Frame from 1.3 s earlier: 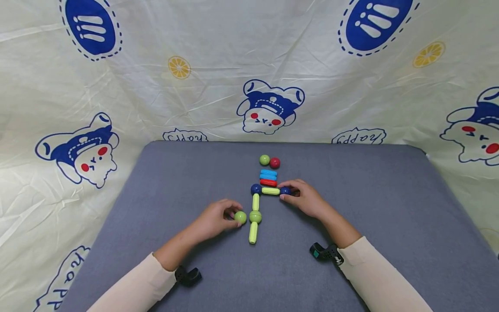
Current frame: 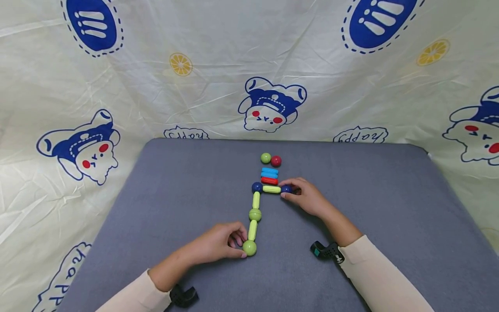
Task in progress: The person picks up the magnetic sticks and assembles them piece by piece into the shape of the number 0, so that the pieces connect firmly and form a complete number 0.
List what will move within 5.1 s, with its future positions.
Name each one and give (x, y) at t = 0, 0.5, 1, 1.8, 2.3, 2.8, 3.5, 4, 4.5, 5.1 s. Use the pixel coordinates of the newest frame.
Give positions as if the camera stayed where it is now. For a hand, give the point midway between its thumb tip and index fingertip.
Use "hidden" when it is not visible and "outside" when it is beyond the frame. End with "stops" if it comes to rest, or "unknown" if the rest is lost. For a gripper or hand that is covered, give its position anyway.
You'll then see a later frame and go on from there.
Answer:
green magnetic ball: (249, 248) (250, 248) (254, 247) (255, 247) (255, 248) (255, 245) (255, 243) (255, 239) stops
red magnetic stick: (269, 181) (269, 181) (269, 181) (269, 181) (269, 180) (269, 180) (277, 177) (278, 200) (276, 227) (272, 238)
left hand: (255, 246) (264, 247) stops
right hand: (289, 189) (288, 189) (288, 189) (282, 181) (280, 180) (278, 180) (287, 179) (289, 201) (287, 227) (281, 238)

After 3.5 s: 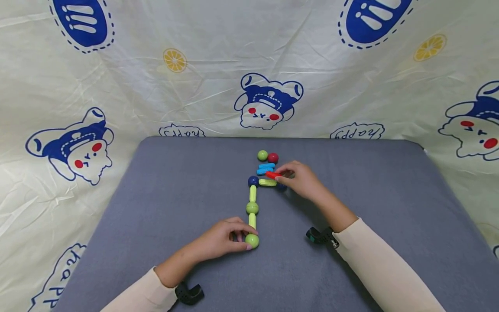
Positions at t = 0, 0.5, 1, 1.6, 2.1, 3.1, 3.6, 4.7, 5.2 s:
red magnetic stick: (274, 175) (275, 198) (273, 225) (269, 237) stops
right hand: (284, 177) (286, 198) (284, 225) (279, 236) (278, 236) (283, 207) (285, 183) (285, 156) (280, 155)

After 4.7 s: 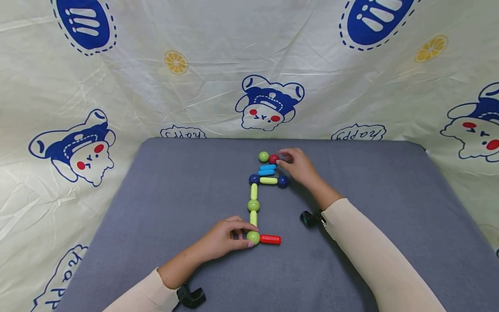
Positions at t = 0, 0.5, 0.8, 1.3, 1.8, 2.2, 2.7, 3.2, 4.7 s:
red magnetic ball: (274, 159) (274, 159) (275, 159) (280, 159) (287, 163) (293, 168) (299, 177) (302, 189) (288, 238)
right hand: (287, 157) (282, 157) (282, 157) (287, 158) (294, 162) (299, 167) (305, 175) (308, 187) (292, 236)

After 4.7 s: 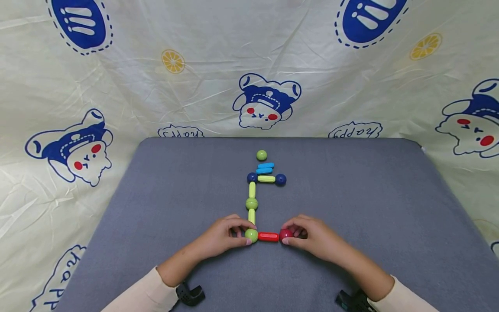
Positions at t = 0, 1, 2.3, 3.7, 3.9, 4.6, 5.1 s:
blue magnetic stick: (264, 171) (264, 171) (264, 171) (264, 170) (264, 171) (272, 165) (279, 185)
right hand: (290, 233) (290, 235) (281, 178) (272, 170) (272, 170) (281, 166) (286, 184)

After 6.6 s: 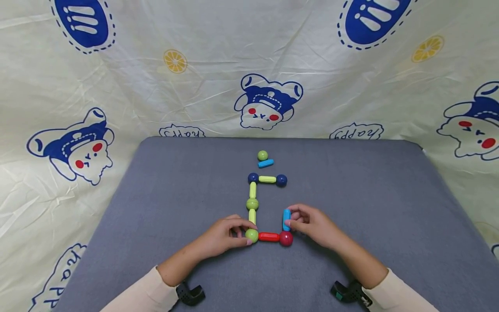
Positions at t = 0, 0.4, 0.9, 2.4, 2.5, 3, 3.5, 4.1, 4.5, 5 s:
left hand: (262, 234) (262, 234) (263, 234) (254, 174) (256, 169) (264, 156) (270, 154) (273, 154) (271, 153) (270, 150)

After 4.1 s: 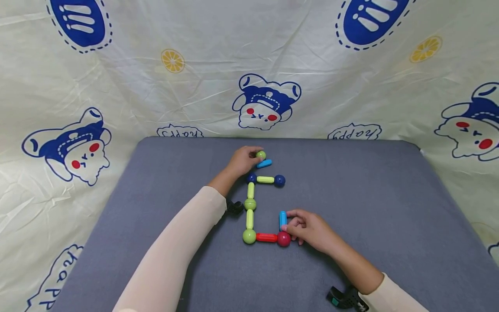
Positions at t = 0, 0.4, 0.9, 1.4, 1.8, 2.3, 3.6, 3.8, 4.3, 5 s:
green magnetic ball: (260, 155) (259, 154) (258, 151) (269, 157) (276, 169) (277, 188) (281, 206) stops
left hand: (271, 154) (269, 153) (268, 150) (278, 156) (286, 168) (287, 187) (291, 206) (291, 206) (285, 195) (263, 201)

